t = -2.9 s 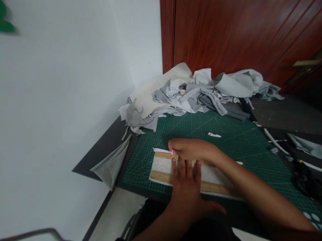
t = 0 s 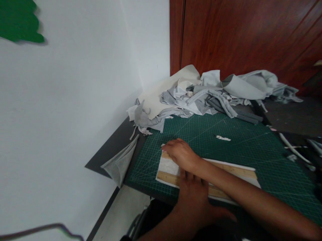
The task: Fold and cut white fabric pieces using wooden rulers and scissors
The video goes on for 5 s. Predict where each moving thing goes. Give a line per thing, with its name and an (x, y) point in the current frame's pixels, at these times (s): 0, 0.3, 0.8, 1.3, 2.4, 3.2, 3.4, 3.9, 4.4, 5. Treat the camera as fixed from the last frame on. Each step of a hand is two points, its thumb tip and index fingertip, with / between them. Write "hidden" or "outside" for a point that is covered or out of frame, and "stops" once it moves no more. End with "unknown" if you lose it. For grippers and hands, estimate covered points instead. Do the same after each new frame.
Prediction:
pink tailor's chalk: hidden hidden hidden hidden (170, 152) (179, 154) (179, 154) (180, 154) (182, 154) (181, 157)
left hand: (239, 224)/(208, 167) (240, 226)/(208, 167) (239, 226)/(209, 167) (238, 225)/(207, 165) (241, 225)/(207, 164) (240, 221)/(204, 165) (235, 217)/(204, 165) (231, 211)/(205, 164) (236, 216)/(204, 166) (235, 213)/(204, 166)
right hand: (167, 151)/(163, 153) (169, 152)/(162, 153) (170, 154)/(162, 155) (173, 154)/(171, 158) (174, 153)/(170, 156) (181, 156)/(180, 157) (186, 155)/(186, 160) (191, 156)/(192, 161) (185, 156)/(182, 156) (183, 154)/(180, 158)

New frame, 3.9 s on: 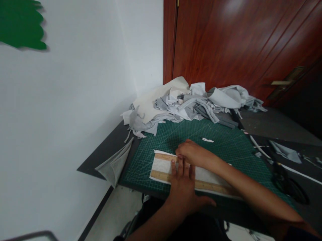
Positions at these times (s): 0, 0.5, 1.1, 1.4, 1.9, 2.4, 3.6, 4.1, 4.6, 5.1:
pink tailor's chalk: (172, 155) (173, 155) (172, 157) (174, 153) (174, 155) (175, 156) (179, 155) hidden hidden hidden
left hand: (213, 200)/(193, 163) (216, 204)/(192, 165) (215, 201)/(192, 165) (215, 201)/(192, 165) (217, 205)/(192, 165) (217, 206)/(192, 164) (214, 200)/(192, 164) stops
right hand: (181, 156)/(182, 160) (175, 157)/(173, 157) (174, 155)/(171, 158) (175, 153)/(174, 156) (176, 154)/(174, 156) (178, 156)/(176, 159) (181, 155)/(178, 157) (182, 155)/(179, 158) (187, 156)/(186, 159) (196, 157)/(194, 160)

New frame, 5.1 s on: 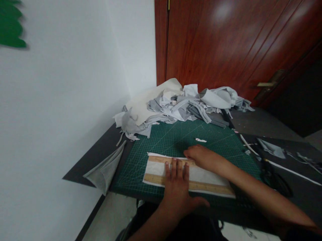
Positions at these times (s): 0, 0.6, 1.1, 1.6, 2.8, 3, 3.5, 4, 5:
pink tailor's chalk: hidden hidden (186, 158) hidden (208, 158) (210, 159) (208, 159) (209, 160) hidden
right hand: (190, 158)/(188, 161) (188, 159)/(184, 159) (187, 158)/(187, 160) (197, 157)/(194, 161) (211, 158)/(211, 161) (212, 159)/(211, 160) (209, 157)/(210, 161) stops

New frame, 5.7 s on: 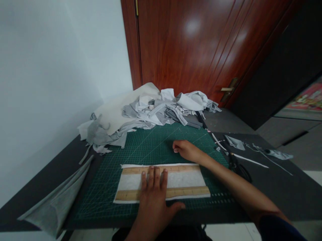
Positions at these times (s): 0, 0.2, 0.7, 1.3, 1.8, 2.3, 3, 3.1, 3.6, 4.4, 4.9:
folded white fabric piece: (168, 181) (168, 181) (166, 178) (168, 182) (156, 183) (153, 187) (159, 186) (158, 185) (163, 189) (164, 182) (157, 174)
wooden ruler: (162, 169) (162, 169) (164, 166) (171, 157) (193, 145) stops
wooden ruler: (163, 193) (163, 193) (161, 190) (161, 194) (143, 190) (146, 196) (145, 192) (144, 189) (144, 187) (134, 176) (134, 176)
left hand: (181, 205)/(166, 171) (177, 201)/(166, 171) (173, 196)/(174, 185) (172, 198)/(172, 198) (156, 177)/(150, 184) (158, 188)/(166, 173) (152, 173)/(148, 180) (150, 172)/(149, 173) (167, 173)/(159, 164) (170, 183)/(167, 171) (170, 204)/(170, 178)
right hand: (177, 150)/(174, 152) (177, 146)/(175, 146) (169, 163)/(169, 163) (173, 159)/(174, 160) (196, 144)/(194, 145) (164, 196)/(157, 187) (169, 176)/(173, 179) (169, 182)/(174, 182) (176, 197)/(174, 184) (176, 189)/(176, 189) (179, 202)/(174, 192)

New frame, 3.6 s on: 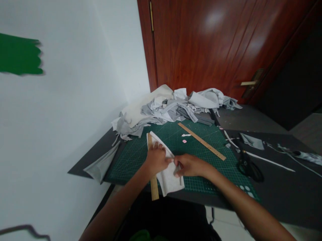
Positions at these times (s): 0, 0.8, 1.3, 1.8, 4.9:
folded white fabric piece: (166, 169) (167, 164) (162, 157) (161, 155) (162, 157)
wooden ruler: (152, 166) (144, 156) stops
black scissors: (246, 161) (246, 161) (246, 161) (246, 161) (195, 231)
left hand: (171, 159)/(166, 152) (174, 167)/(171, 157) (171, 181)/(173, 163) (175, 175)/(173, 164) (174, 185)/(182, 184)
right hand: (177, 177)/(176, 168) (177, 171)/(178, 172) (178, 181)/(176, 173) (172, 170)/(176, 173) outside/(197, 238)

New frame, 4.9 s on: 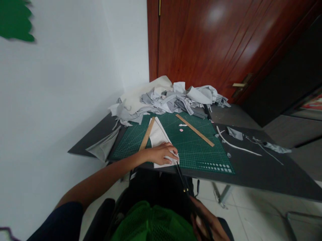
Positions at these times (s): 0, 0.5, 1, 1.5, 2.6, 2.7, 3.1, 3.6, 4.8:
black scissors: (187, 193) (185, 189) (185, 189) (185, 190) (183, 184) (182, 184) stops
left hand: (171, 163)/(178, 162) (171, 164)/(178, 162) (172, 165)/(179, 162) (172, 165)/(178, 161) (172, 168)/(177, 158) (172, 168)/(178, 157) (172, 168)/(178, 155) (171, 148)/(173, 151) (171, 159)/(178, 150)
right hand: (199, 214)/(188, 197) (192, 207)/(184, 193) (190, 207)/(184, 194) (192, 212)/(185, 195) (187, 197)/(184, 187) (186, 194)/(184, 185) (185, 193)/(183, 184) (184, 194)/(183, 185) (187, 197)/(185, 188)

